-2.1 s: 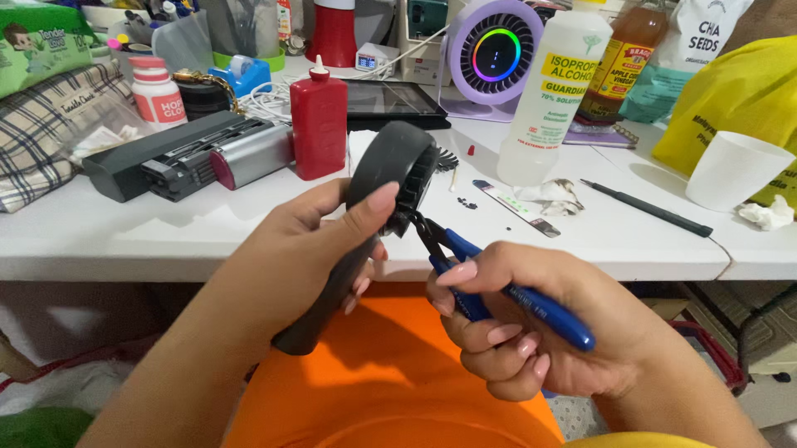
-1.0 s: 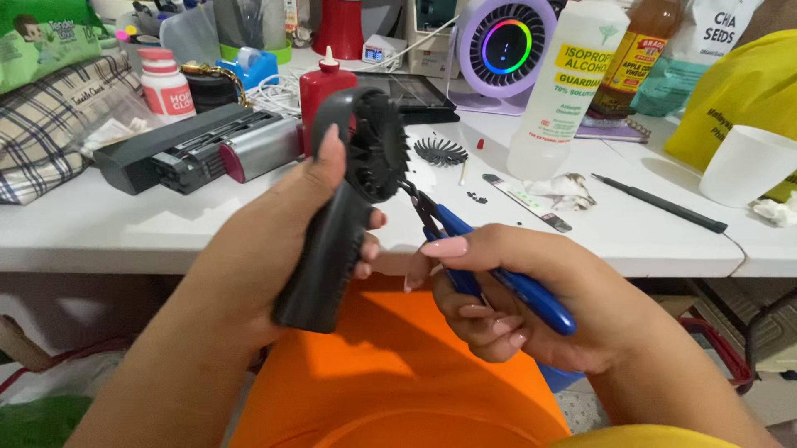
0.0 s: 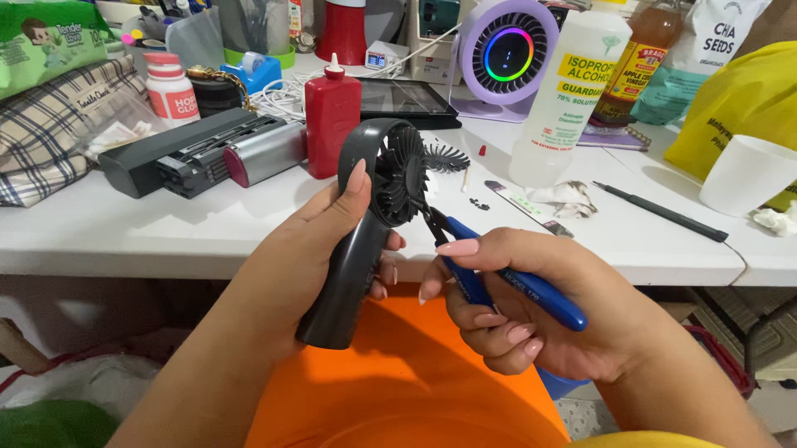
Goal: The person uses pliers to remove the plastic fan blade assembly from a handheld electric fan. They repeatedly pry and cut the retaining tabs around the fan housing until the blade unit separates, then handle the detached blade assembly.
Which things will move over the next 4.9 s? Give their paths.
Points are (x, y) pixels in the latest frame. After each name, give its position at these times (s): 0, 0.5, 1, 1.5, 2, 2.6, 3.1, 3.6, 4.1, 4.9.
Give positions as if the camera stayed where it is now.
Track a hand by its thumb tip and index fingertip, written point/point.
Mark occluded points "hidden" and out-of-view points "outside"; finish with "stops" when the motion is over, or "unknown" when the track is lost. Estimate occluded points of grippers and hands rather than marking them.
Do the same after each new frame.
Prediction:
black handheld fan: (364, 230) (370, 230) (380, 227) (389, 231) (399, 236) (394, 246) (383, 244) (276, 216) (345, 227) (361, 232)
blue-handled cutting pliers: (489, 268) (478, 270) (489, 268) (484, 276) (479, 290) (511, 298) (528, 294) (612, 249) (496, 223) (496, 247)
left hand: (357, 168)/(388, 191) (371, 176)/(395, 200) (390, 177)/(404, 200) (397, 174)/(409, 216) (398, 170)/(422, 204) (399, 170)/(410, 224) (398, 168)/(404, 232) (306, 135)/(329, 202) (323, 151)/(375, 203) (343, 163)/(379, 198)
right hand: (467, 246)/(437, 295) (453, 259)/(455, 296) (476, 258)/(456, 290) (470, 269)/(463, 300) (446, 278)/(448, 297) (483, 288)/(506, 312) (500, 284)/(537, 313) (605, 242)/(583, 272) (466, 233)/(503, 213) (471, 255)/(460, 244)

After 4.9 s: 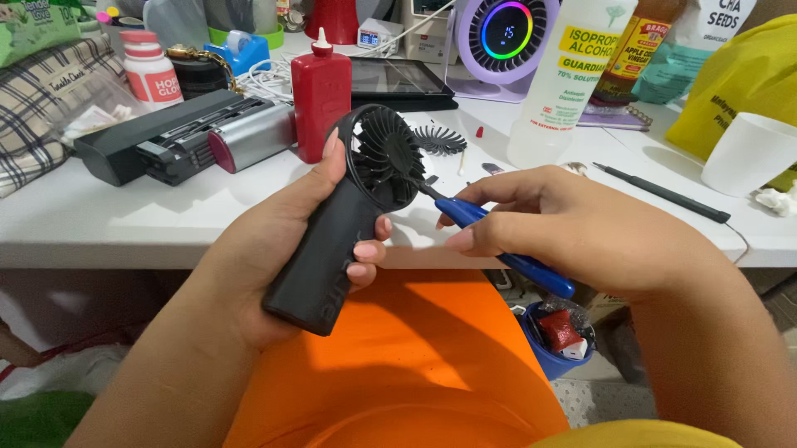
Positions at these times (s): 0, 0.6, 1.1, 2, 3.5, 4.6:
blue-handled cutting pliers: (488, 231) (495, 236) (499, 239) (496, 207) (500, 237) (516, 219)
left hand: (327, 144)/(367, 182) (356, 143)/(383, 192) (361, 157)/(376, 210) (322, 144)/(367, 180) (352, 150)/(381, 197) (346, 151)/(382, 202)
right hand: (462, 239)/(452, 229) (482, 238)/(467, 233) (480, 240)/(469, 245) (476, 211)/(491, 210) (486, 222)/(475, 246) (516, 172)/(459, 242)

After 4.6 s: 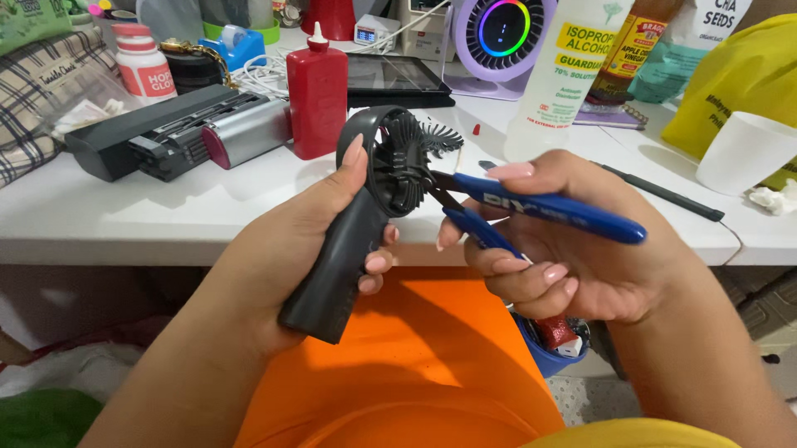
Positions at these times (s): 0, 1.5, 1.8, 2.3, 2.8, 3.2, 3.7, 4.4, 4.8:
black handheld fan: (360, 221) (364, 225) (360, 227) (362, 235) (360, 229) (368, 215) (375, 199) (389, 189) (398, 193)
blue-handled cutting pliers: (517, 218) (494, 247) (480, 253) (499, 252) (524, 214) (508, 205) (508, 210) (571, 277) (533, 289)
left hand: (346, 148)/(381, 200) (366, 148)/(388, 205) (352, 148)/(382, 205) (355, 156)/(398, 204) (332, 157)/(407, 189) (315, 141)/(410, 167) (306, 127)/(413, 180) (340, 141)/(416, 162) (369, 167)/(416, 162)
right hand: (516, 171)/(459, 240) (476, 216)/(450, 247) (454, 234)/(449, 245) (472, 274)/(472, 232) (516, 247)/(490, 195) (475, 214)/(505, 185) (473, 213)/(505, 182) (562, 265)/(523, 242) (497, 283)/(481, 260)

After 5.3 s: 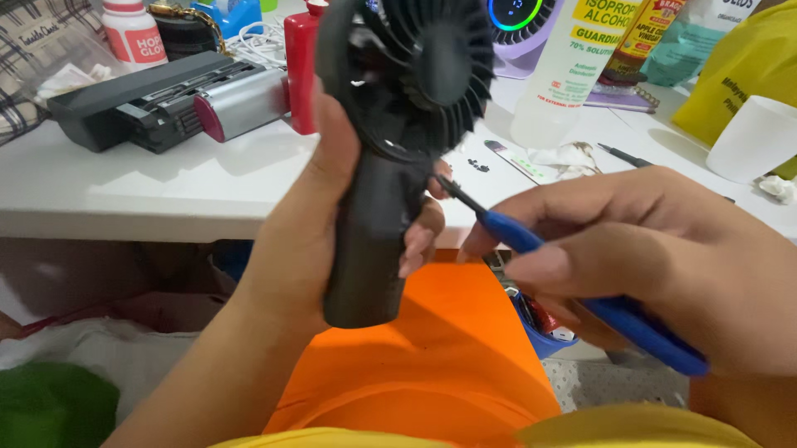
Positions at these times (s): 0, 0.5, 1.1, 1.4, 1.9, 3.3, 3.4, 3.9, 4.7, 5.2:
black handheld fan: (390, 159) (393, 157) (387, 160) (394, 164) (405, 166) (411, 179) (416, 178) (428, 189) (396, 198) (397, 207)
blue-handled cutting pliers: (567, 274) (519, 319) (524, 299) (516, 308) (500, 317) (554, 277) (555, 304) (538, 319) (572, 231) (547, 236)
left hand: (317, 90)/(434, 154) (303, 99)/(433, 150) (299, 96)/(432, 136) (304, 106)/(431, 147) (329, 114)/(434, 138) (337, 125)/(468, 183) (341, 114)/(486, 192) (358, 125)/(481, 175) (349, 111)/(447, 161) (380, 122)/(424, 172)
right hand: (532, 258)/(502, 244) (524, 398)/(484, 191) (510, 369)/(482, 174) (515, 381)/(481, 184) (490, 386)/(456, 186) (545, 341)/(480, 176) (537, 357)/(483, 186) (577, 408)/(452, 182) (538, 254)/(557, 203) (517, 255)/(539, 212)

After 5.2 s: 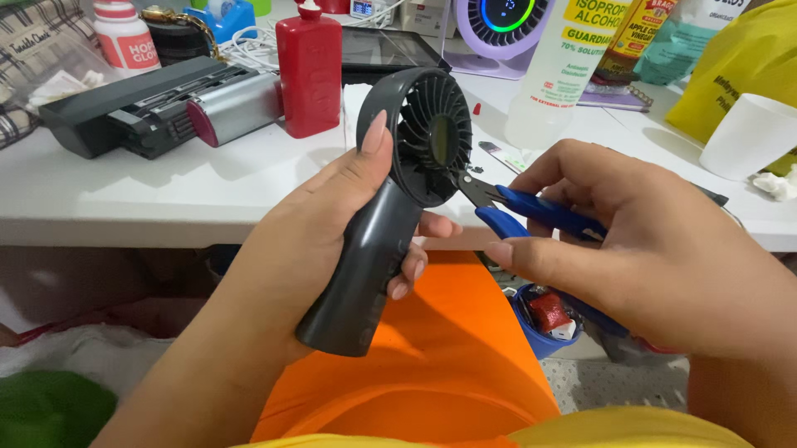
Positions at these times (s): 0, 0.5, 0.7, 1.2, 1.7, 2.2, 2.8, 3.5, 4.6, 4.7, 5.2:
black handheld fan: (386, 209) (385, 212) (384, 212) (387, 221) (383, 217) (385, 214) (373, 227) (373, 231) (353, 228) (358, 226) (357, 191)
blue-handled cutting pliers: (538, 234) (535, 237) (542, 246) (536, 257) (540, 261) (535, 251) (519, 273) (495, 260) (488, 255) (488, 256) (515, 203)
left hand: (366, 125)/(413, 173) (393, 135)/(407, 193) (394, 134)/(413, 190) (402, 143)/(414, 201) (384, 135)/(406, 197) (378, 137)/(406, 187) (387, 140)/(406, 197) (427, 182)/(414, 200) (401, 155)/(398, 169) (399, 160)/(395, 165) (393, 122)/(393, 125)
right hand: (508, 254)/(530, 210) (518, 250)/(512, 216) (528, 235)/(511, 230) (507, 245)/(493, 249) (509, 246)/(500, 257) (526, 219)/(481, 261) (489, 263)/(494, 266) (468, 259)/(469, 260) (441, 256)/(468, 260) (444, 253)/(467, 260) (509, 165)/(455, 217)

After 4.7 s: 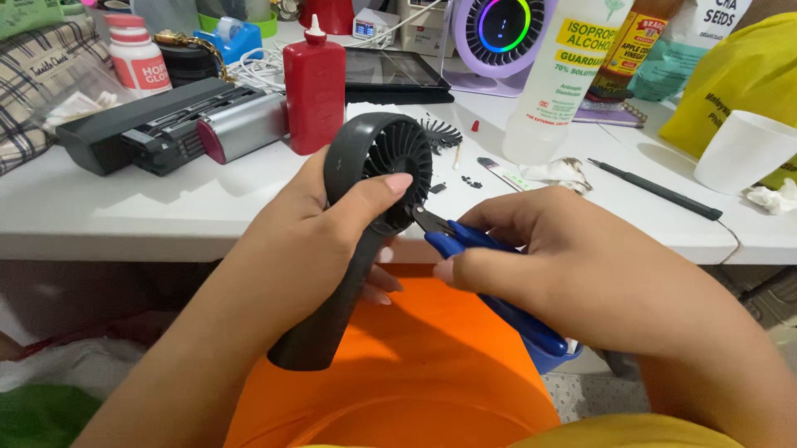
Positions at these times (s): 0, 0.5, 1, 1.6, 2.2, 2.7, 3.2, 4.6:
black handheld fan: (361, 239) (360, 206) (353, 194) (364, 198) (369, 207) (354, 194) (358, 198) (373, 202)
blue-handled cutting pliers: (486, 268) (511, 218) (500, 208) (485, 225) (498, 226) (521, 207) (492, 226) (500, 215)
left hand: (400, 176)/(397, 181) (395, 141)/(395, 143) (369, 101)/(399, 159) (405, 119)/(396, 152) (418, 144)/(410, 160) (387, 124)/(391, 150) (394, 128)/(395, 158) (414, 152)/(406, 168)
right hand: (443, 265)/(466, 272) (504, 182)/(454, 231) (482, 219)/(508, 213) (453, 245)/(471, 203) (472, 220)/(453, 233) (501, 182)/(466, 197) (448, 238)/(476, 198) (478, 234)/(486, 215)

